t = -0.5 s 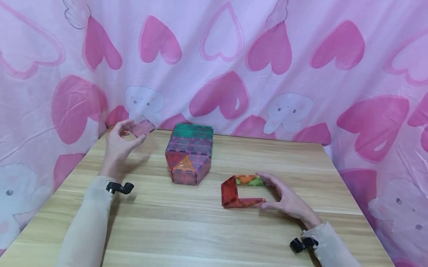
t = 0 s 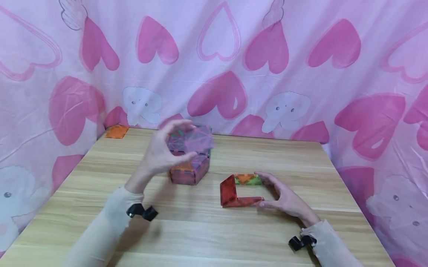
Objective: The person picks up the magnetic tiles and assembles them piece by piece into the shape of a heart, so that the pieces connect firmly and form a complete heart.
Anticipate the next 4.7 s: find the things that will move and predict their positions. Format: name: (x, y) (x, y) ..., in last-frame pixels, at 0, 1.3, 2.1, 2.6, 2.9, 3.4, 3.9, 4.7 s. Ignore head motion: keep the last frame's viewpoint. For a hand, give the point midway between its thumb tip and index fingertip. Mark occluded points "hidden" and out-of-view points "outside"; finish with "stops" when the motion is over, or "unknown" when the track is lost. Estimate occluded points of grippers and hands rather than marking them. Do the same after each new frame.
pink square magnetic tile: (199, 139) (247, 184) stops
orange square magnetic tile: (117, 132) (117, 132) (117, 132) (117, 132) (118, 132) (125, 135) (138, 145) (134, 138)
left hand: (194, 140) (246, 185) (185, 120) (123, 127) (122, 134) (128, 141) (137, 148) (128, 135)

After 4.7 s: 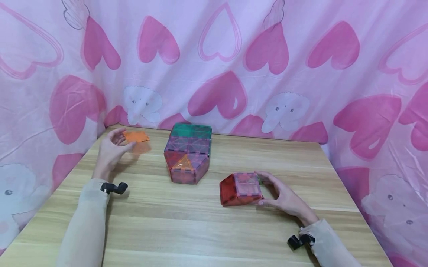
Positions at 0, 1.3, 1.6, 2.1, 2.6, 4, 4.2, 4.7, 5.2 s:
pink square magnetic tile: (247, 184) (247, 184) (247, 184) (248, 184) (249, 184) (246, 197) (248, 198) (248, 196) (253, 191)
orange square magnetic tile: (136, 137) (230, 150) (262, 175) (262, 184) (262, 185) (264, 188) (265, 188) (265, 185) (267, 175)
small trapezoid magnetic tile assembly: (242, 190) (242, 190) (242, 190) (242, 190) (247, 188) (245, 187) (246, 187) (244, 186) (246, 182)
left hand: (129, 135) (226, 146) (262, 171) (268, 184) (254, 186) (236, 186) (237, 185) (207, 140) (174, 136)
right hand: (258, 188) (258, 188) (259, 187) (260, 188) (259, 188) (261, 187) (260, 187) (262, 187) (265, 179)

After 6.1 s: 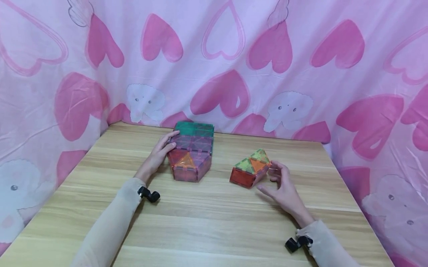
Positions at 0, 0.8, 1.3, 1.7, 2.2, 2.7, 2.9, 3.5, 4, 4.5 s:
small trapezoid magnetic tile assembly: (250, 169) (241, 158) (228, 151) (226, 150) (231, 146) (230, 141) (225, 140) (214, 137) (209, 137) (194, 138)
large green and purple magnetic tile assembly: (191, 151) (193, 153) (196, 154) (196, 154) (203, 162) (212, 164) (214, 167) (232, 163) (231, 160) (217, 159)
right hand: (267, 174) (252, 161) (238, 154) (236, 162) (240, 161) (238, 177) (242, 178) (268, 164) (260, 162) (248, 158)

